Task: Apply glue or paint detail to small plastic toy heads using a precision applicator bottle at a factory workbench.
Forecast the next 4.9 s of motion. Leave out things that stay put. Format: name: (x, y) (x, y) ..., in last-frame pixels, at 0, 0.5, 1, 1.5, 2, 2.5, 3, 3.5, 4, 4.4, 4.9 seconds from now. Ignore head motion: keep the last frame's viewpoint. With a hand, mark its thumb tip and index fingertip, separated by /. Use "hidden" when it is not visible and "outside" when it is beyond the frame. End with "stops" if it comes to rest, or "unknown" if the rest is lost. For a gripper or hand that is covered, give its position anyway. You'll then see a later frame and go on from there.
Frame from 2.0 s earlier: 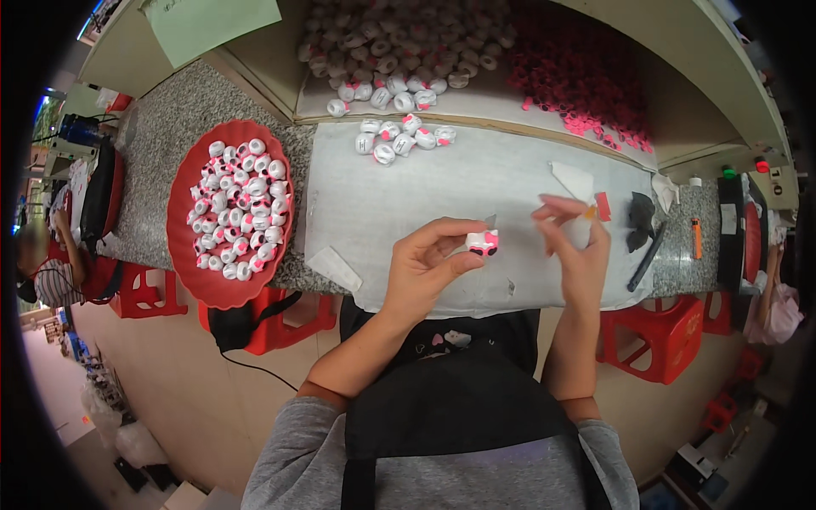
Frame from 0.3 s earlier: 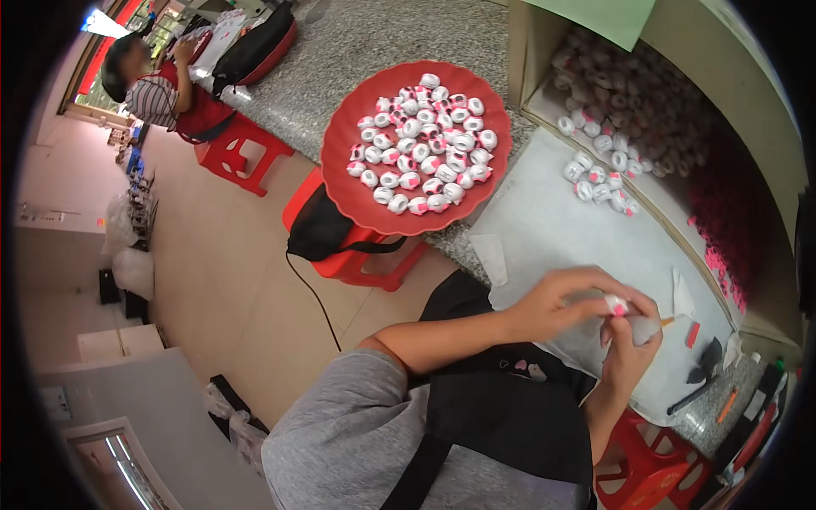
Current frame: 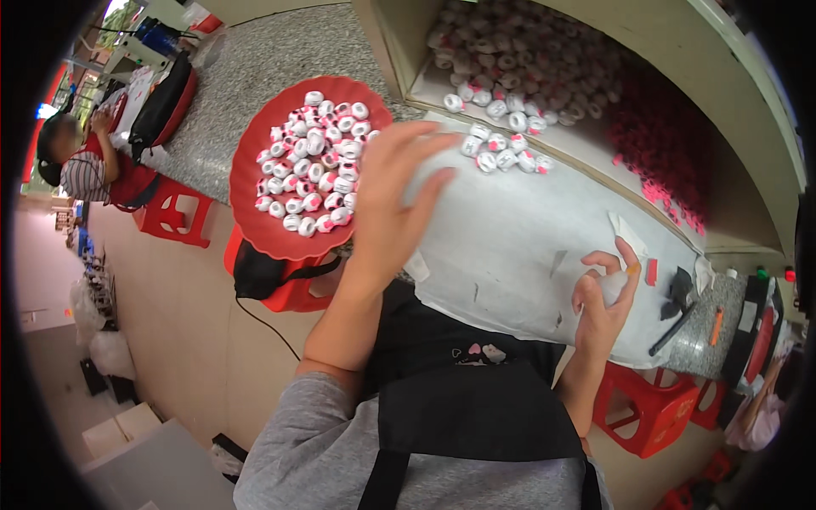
translucent glue bottle with orange needle tip: (611, 286) (624, 295) (664, 317) (627, 358) (622, 362) (624, 365) (622, 363) (626, 357) (644, 178) (617, 202) (617, 291)
white toy head with pink bow: (542, 164) (561, 213) (576, 265) (574, 274) (573, 277) (574, 282) (574, 285) (573, 278) (541, 240) (512, 209) (561, 259)
tiny pink toy sunglasses: hidden hidden hidden hidden hidden hidden hidden hidden hidden (616, 177) (568, 285)
left hand: (448, 174)/(451, 143) (551, 186)/(564, 172) (570, 274)/(582, 250) (567, 291)/(576, 250) (567, 295)/(576, 255) (566, 297)/(578, 260) (568, 304)/(582, 269) (564, 295)/(579, 263) unknown
right hand: (590, 277)/(618, 242) (622, 306)/(633, 279) (668, 331)/(678, 305) (598, 376)/(643, 355) (603, 382)/(638, 356) (590, 373)/(641, 365) (586, 372)/(638, 362) (591, 367)/(642, 354) (629, 182)/(638, 170) (616, 201)/(618, 189) (580, 290)/(588, 283)

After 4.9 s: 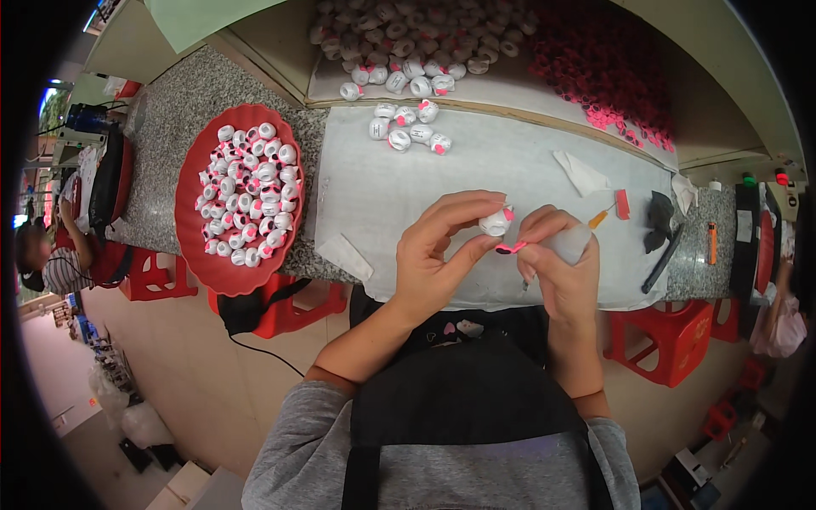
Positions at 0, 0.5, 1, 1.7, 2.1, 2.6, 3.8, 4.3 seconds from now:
translucent glue bottle with orange needle tip: (571, 242) (570, 249) (558, 258) (565, 262) (561, 259) (534, 255) (615, 249) (598, 339)
white toy head with pink bow: (496, 222) (505, 240) (514, 254) (520, 260) (516, 251) (484, 254) hidden hidden
white toy head with pink bow: (440, 144) (440, 144) (440, 144) (440, 144) (440, 144) (440, 144) (522, 202) (514, 231)
tiny pink toy sunglasses: (510, 249) (510, 248) (513, 265) (519, 270) (515, 260) (481, 264) hidden hidden
left hand: (491, 241)/(492, 203) (500, 259)/(505, 227) (502, 271)/(515, 240) (507, 274)/(523, 246) (501, 268)/(513, 236) (472, 277)/(479, 252) (517, 217)/(521, 180) (506, 251)/(505, 204)
right hand: (526, 251)/(533, 241) (522, 251)/(533, 241) (509, 273)/(521, 236) (517, 278)/(530, 244) (515, 266)/(523, 236) (490, 271)/(495, 235) (605, 267)/(614, 232) (559, 358)/(620, 330)

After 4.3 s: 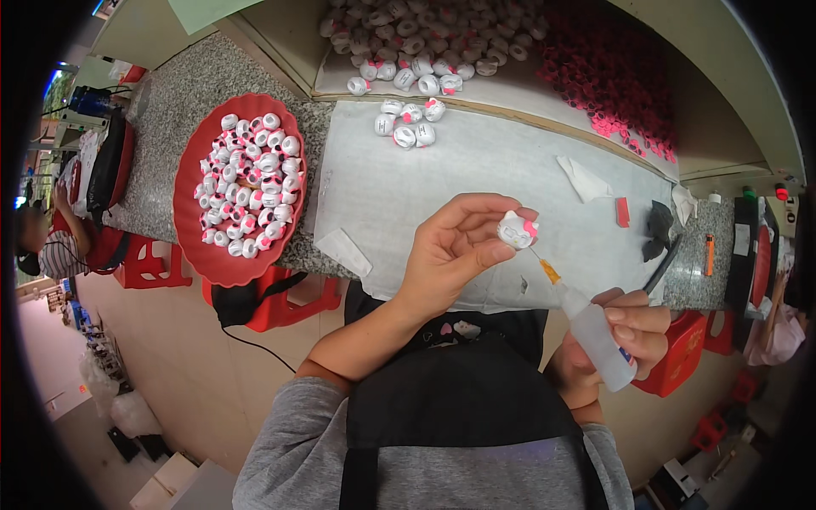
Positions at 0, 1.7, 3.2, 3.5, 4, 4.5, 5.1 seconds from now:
translucent glue bottle with orange needle tip: (598, 340) (580, 340) (547, 128) (574, 156) (590, 269) (583, 262) (561, 266)
white toy head with pink bow: (518, 231) (516, 241) (373, 170) (434, 182) (516, 234) (519, 242) (518, 253)
tiny pink toy sunglasses: hidden hidden (536, 109) (540, 139) (528, 261) (521, 254) (514, 263)
left hand: (509, 251)/(509, 203) (516, 268)/(522, 221) (377, 193)/(358, 151) (433, 201)/(423, 158) (506, 255)/(511, 222) (505, 259)/(516, 231) (499, 271)/(509, 237)
right hand: (559, 359)/(621, 333) (548, 356)/(602, 334) (549, 135)/(545, 111) (553, 151)/(553, 136) (539, 265)/(548, 255) (535, 260)/(546, 252) (509, 273)/(526, 224)

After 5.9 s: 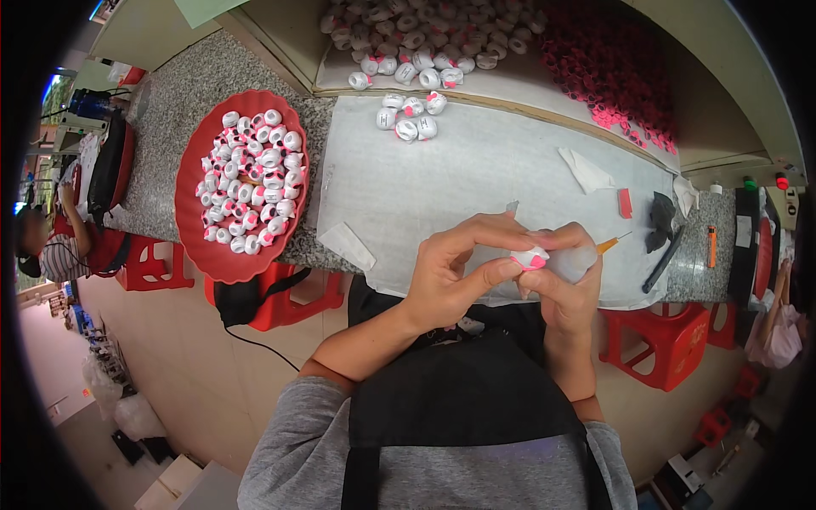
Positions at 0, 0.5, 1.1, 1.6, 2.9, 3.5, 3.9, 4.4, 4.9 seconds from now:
translucent glue bottle with orange needle tip: (575, 260) (573, 260) (572, 263) (563, 229) (604, 341) (593, 341) stops
white toy head with pink bow: (426, 127) (426, 127) (426, 127) (426, 127) (522, 237) stops
left hand: (515, 271)/(526, 246) (516, 266)/(522, 237) (520, 279)/(526, 245) (396, 155)/(393, 128) (517, 265)/(512, 214) (515, 267)/(511, 218) (517, 265)/(514, 217) (520, 269)/(525, 223) (519, 268)/(526, 229)
right hand: (525, 276)/(537, 242) (526, 267)/(535, 232) (534, 277)/(540, 245) (536, 238)/(548, 185) (557, 362)/(627, 338) (551, 362)/(615, 333) (548, 355)/(621, 336) (550, 352)/(614, 332) (564, 351)/(614, 326)

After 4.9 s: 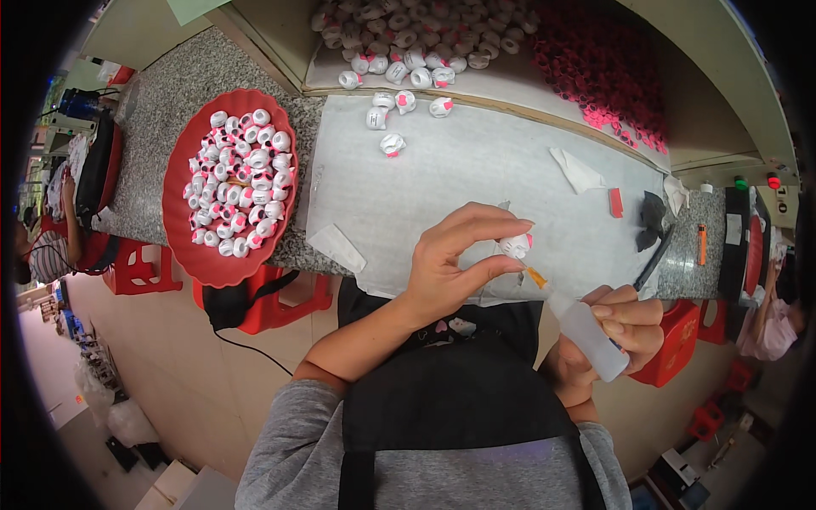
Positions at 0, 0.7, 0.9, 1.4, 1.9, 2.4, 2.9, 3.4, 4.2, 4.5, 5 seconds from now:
translucent glue bottle with orange needle tip: (589, 337) (594, 89) (563, 65) (599, 125) (579, 243) (573, 254) (567, 252) (565, 253) (566, 258) (548, 237) (561, 235)
white toy head with pink bow: (515, 244) (439, 185) (432, 184) (480, 197) (514, 230) (517, 236) (525, 252) (524, 255) (517, 255) (334, 173) hidden
white toy head with pink bow: (391, 144) (391, 144) (391, 144) (391, 144) (391, 144) (391, 144) (391, 144) (391, 144) (391, 144) (391, 144) (412, 152)
tiny pink toy sunglasses: hidden hidden hidden (552, 111) (517, 247) (512, 245) (522, 263) (522, 265) hidden hidden hidden
left hand: (513, 269)/(520, 229) (442, 207)/(426, 165) (439, 206)/(424, 166) (481, 222)/(472, 178) (504, 246)/(510, 216) (507, 256)/(511, 220) (509, 267)/(516, 239) (510, 274)/(518, 249) (504, 270)/(511, 242) (368, 202)/(343, 179) (417, 164)/(416, 143)
right hand: (562, 353)/(611, 327) (577, 99)/(584, 85) (554, 68)/(564, 57) (565, 120)/(570, 117) (533, 251)/(541, 244) (529, 257)/(551, 225) (517, 275)/(534, 240) (522, 276)/(535, 242) (521, 272)/(531, 243) (518, 239)/(520, 180) (566, 245)/(561, 209)

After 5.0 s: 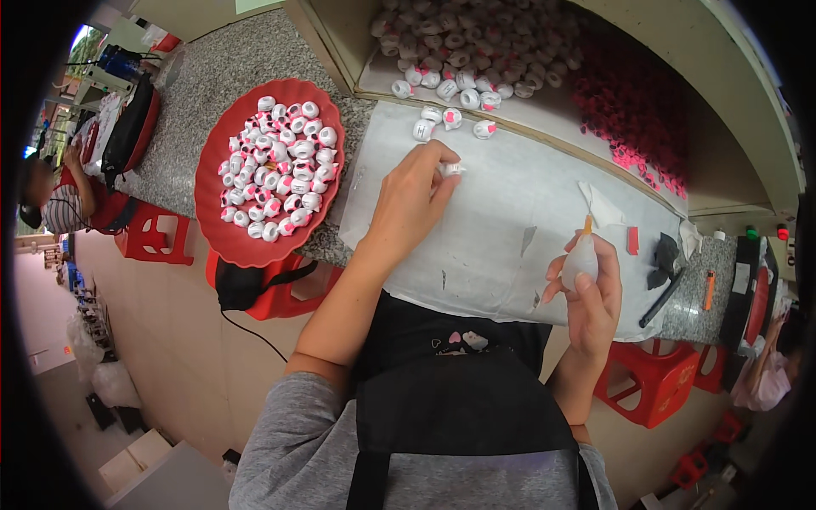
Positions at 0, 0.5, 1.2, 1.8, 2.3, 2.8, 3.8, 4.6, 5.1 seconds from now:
translucent glue bottle with orange needle tip: (580, 263) (658, 319) (608, 362) (604, 362) (601, 360) (602, 353) (601, 139) (594, 272) (579, 280)
white toy head with pink bow: (451, 168) (549, 252) (547, 270) (544, 268) (543, 270) (544, 265) (474, 203) (542, 259) (541, 261)
tiny pink toy sunglasses: hidden hidden hidden hidden hidden hidden (575, 129) (544, 267) (536, 272)
left hand: (454, 180)/(456, 160) (542, 270)/(551, 227) (540, 294)/(545, 250) (535, 293)/(543, 248) (538, 294)/(551, 254) (536, 289)/(550, 255) (477, 226)/(473, 179) (530, 270)/(547, 243) (532, 276)/(538, 244)
right hand: (584, 272)/(583, 238) (664, 337)/(673, 306) (593, 388)/(625, 357) (568, 383)/(627, 364) (556, 375)/(625, 362) (579, 370)/(622, 351) (584, 133)/(599, 139) (556, 271)/(565, 264) (543, 280)/(566, 244)

